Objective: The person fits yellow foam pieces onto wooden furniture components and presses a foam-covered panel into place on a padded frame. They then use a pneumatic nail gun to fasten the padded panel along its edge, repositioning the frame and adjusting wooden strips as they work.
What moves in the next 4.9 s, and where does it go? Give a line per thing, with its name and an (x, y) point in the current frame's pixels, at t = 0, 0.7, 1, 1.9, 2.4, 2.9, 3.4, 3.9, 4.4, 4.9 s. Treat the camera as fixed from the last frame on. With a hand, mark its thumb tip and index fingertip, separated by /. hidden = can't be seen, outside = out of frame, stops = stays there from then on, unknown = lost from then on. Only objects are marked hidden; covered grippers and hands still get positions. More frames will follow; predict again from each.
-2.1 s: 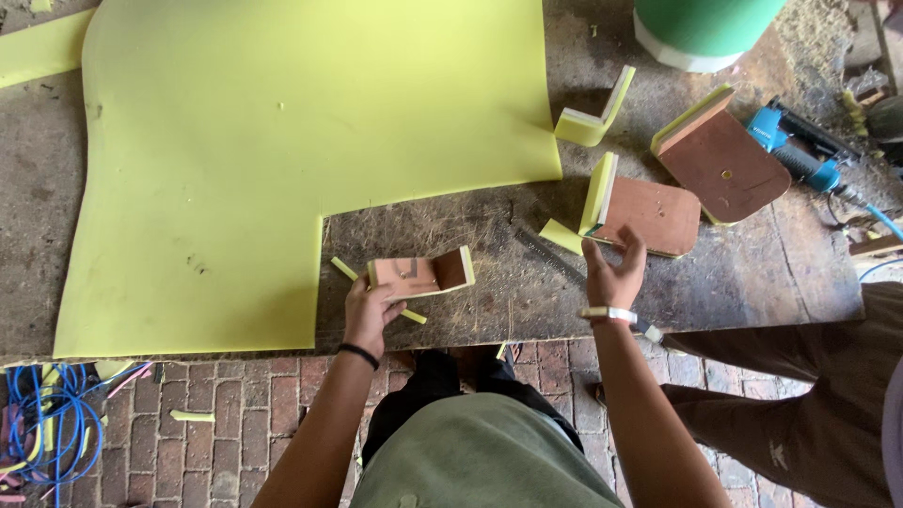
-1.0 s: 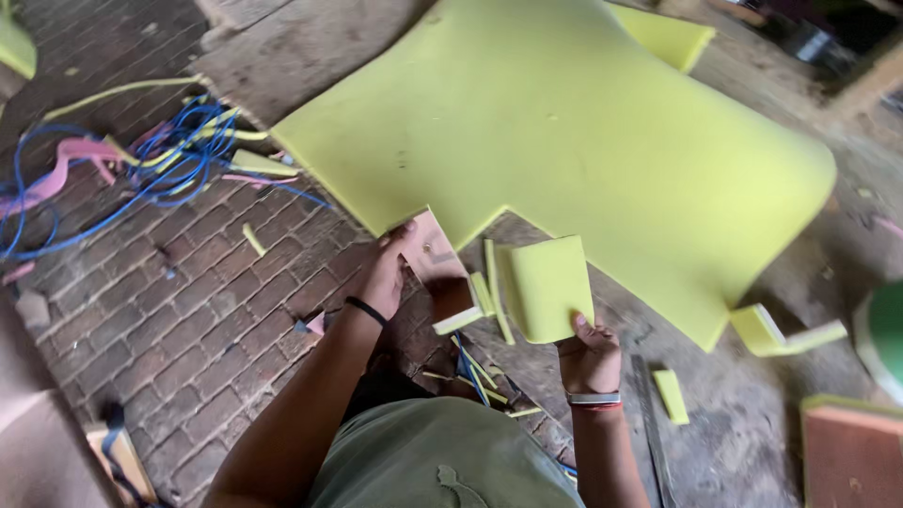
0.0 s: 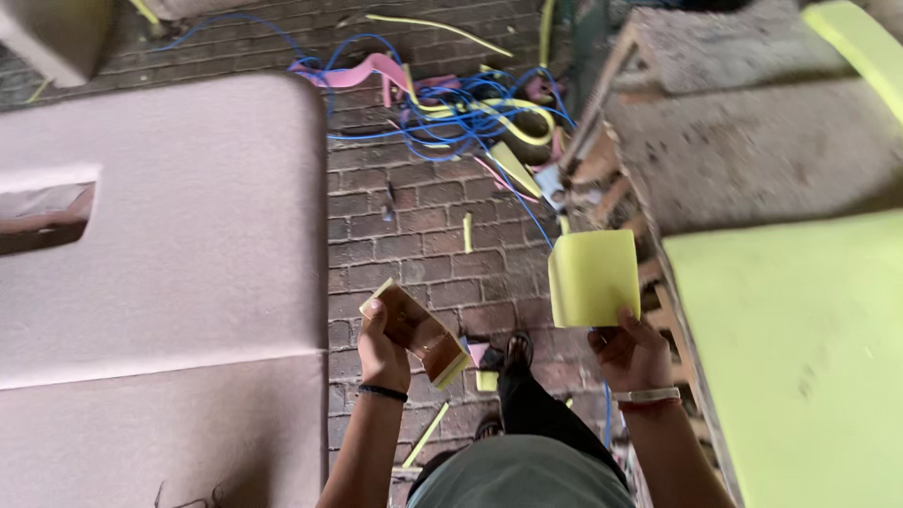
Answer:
narrow foam-covered wooden L-piece: (418, 333) (362, 126) (322, 73) outside outside outside outside outside outside outside
wide foam-covered wooden L-piece: (594, 278) (508, 42) outside outside outside outside outside outside outside outside
left hand: (373, 301)/(387, 294) (315, 115)/(320, 121) (282, 72)/(293, 71) outside outside outside outside outside outside outside
right hand: (625, 309)/(615, 299) (493, 55)/(491, 46) (447, 5)/(446, 2) outside outside outside outside outside outside outside

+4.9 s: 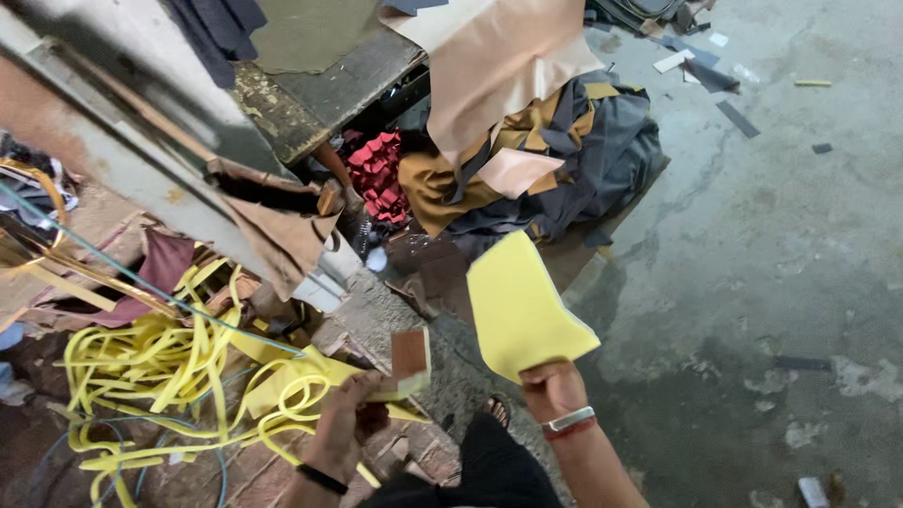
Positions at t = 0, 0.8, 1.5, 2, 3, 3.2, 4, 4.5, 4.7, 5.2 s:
narrow foam-covered wooden L-piece: (405, 367) (405, 106) (398, 7) outside outside outside outside hidden hidden hidden
wide foam-covered wooden L-piece: (525, 309) (526, 110) (496, 11) (429, 18) (335, 18) (335, 18) (335, 18) hidden hidden hidden
left hand: (374, 381)/(379, 380) (393, 156)/(395, 149) (381, 45)/(379, 43) outside (350, 58)/(341, 44) (350, 61)/(341, 49) (444, 54)/(451, 55) (582, 126)/(586, 129) (597, 183)/(591, 191) (686, 298)/(675, 301)
right hand: (531, 373)/(533, 338) (542, 170)/(544, 150) (517, 57)/(513, 46) (469, 44)/(455, 37) (385, 80)/(385, 92) (389, 76)/(389, 86) (518, 63)/(513, 64) (586, 301)/(600, 300) (547, 374)/(556, 375) (493, 425)/(501, 436)

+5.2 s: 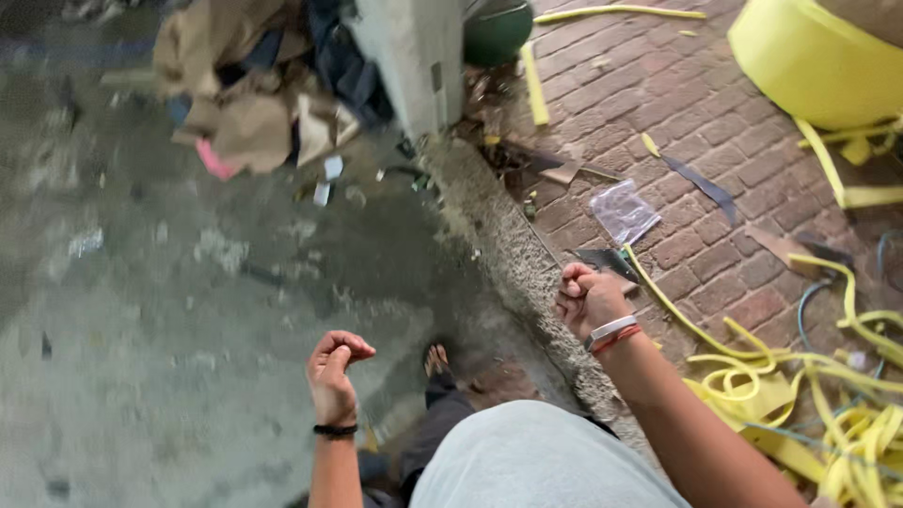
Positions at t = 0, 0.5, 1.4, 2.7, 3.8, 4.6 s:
left hand: (342, 346)/(355, 345) (442, 206)/(449, 204) (605, 14)/(612, 19) outside outside outside
right hand: (572, 283)/(569, 272) (620, 246)/(632, 234) (785, 84)/(794, 75) outside outside outside

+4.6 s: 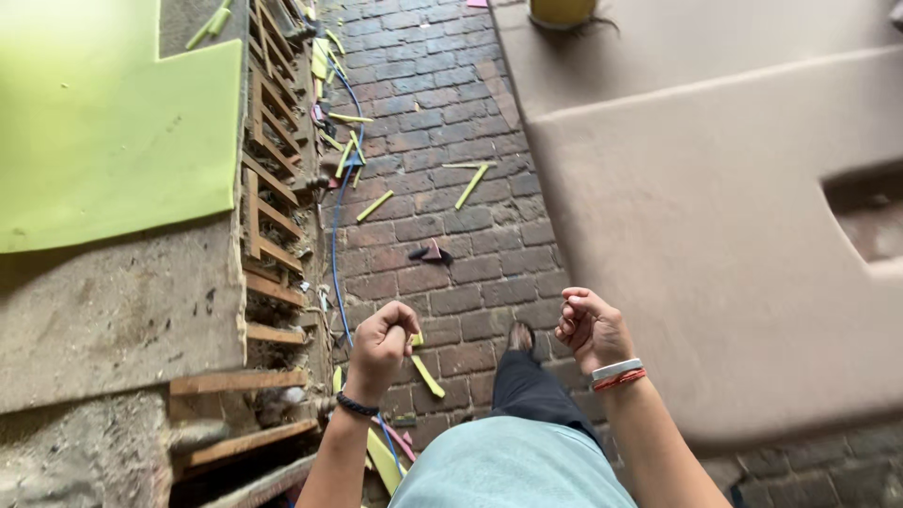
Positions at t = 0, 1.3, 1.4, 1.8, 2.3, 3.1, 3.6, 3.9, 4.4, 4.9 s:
large yellow foam sheet: (106, 134) (106, 134) (106, 134) (106, 134) (80, 131) (114, 129) (82, 119) (16, 148) (52, 137) (52, 137)
left hand: (399, 331)/(413, 332) (214, 117)/(197, 122) (206, 113)/(188, 116) (159, 97)/(110, 97) (150, 76)/(96, 118) (137, 54)/(130, 63) (63, 99)/(22, 113) outside (162, 129)/(142, 165) (211, 130)/(174, 156)
right hand: (576, 297)/(569, 293) (270, 27)/(269, 34) (242, 34)/(242, 41) (180, 45)/(182, 50) (29, 63)/outside (147, 94)/(135, 109) (76, 84)/(56, 86) (108, 124)/(89, 131) (193, 127)/(162, 138) (212, 125)/(183, 135)

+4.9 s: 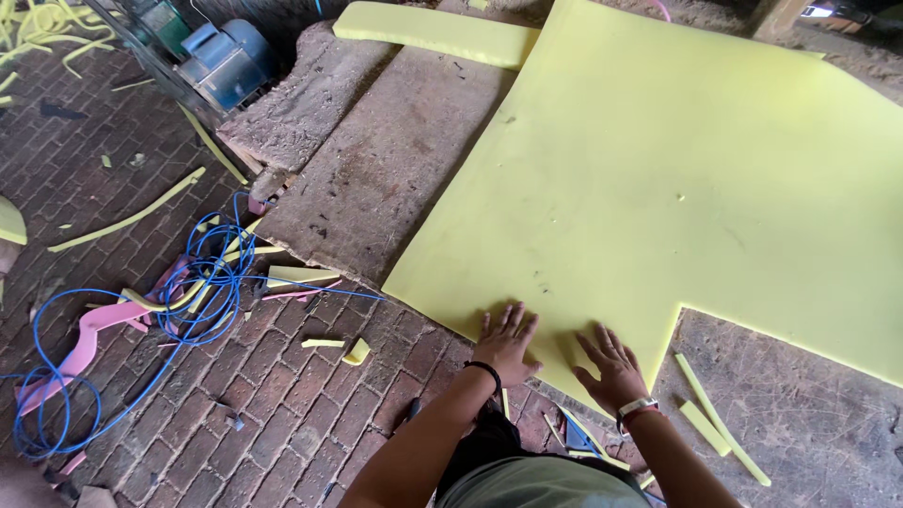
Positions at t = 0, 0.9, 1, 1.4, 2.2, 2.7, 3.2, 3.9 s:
thin yellow foam strips: (714, 422) (714, 422) (714, 422) (675, 430) (833, 468) (690, 416) (565, 467) outside
small yellow foam offcut: outside outside outside outside outside (901, 491) outside outside
left hand: (540, 369)/(533, 312) (568, 458)/(553, 419) (615, 472)/(608, 426) (670, 439)/(686, 429) outside (844, 487)/(812, 456) outside outside
right hand: (575, 370)/(580, 331) outside outside outside outside outside outside outside

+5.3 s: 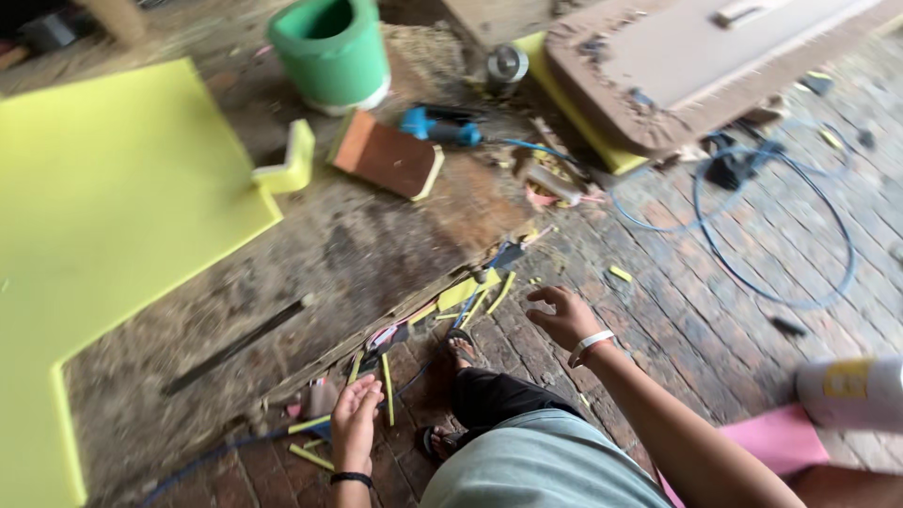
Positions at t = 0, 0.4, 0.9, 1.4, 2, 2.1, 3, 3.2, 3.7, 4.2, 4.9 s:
blue pneumatic nail gun: (442, 126) (442, 126) (442, 126) (416, 129) (513, 166) (522, 177) (627, 167) (650, 138) (636, 93) (540, 59) (474, 57)
left hand: (373, 387)/(371, 378) (461, 304)/(458, 297) (487, 239)/(480, 235) (467, 341)/(456, 340) (496, 220)/(461, 189) (514, 227)/(469, 186) (659, 180)/(650, 179) (665, 144)/(671, 154) (663, 126)/(650, 134) (451, 130)/(431, 132) (371, 77)/(354, 67)
right hand: (527, 313)/(530, 297) (589, 295)/(587, 285) (510, 195)/(502, 179) (426, 147)/(421, 119) (512, 171)/(517, 179) (522, 187)/(526, 199) (628, 180)/(617, 198) (655, 143)/(654, 162) (638, 97)/(613, 100) (549, 42)/(528, 44) (478, 41)/(462, 48)

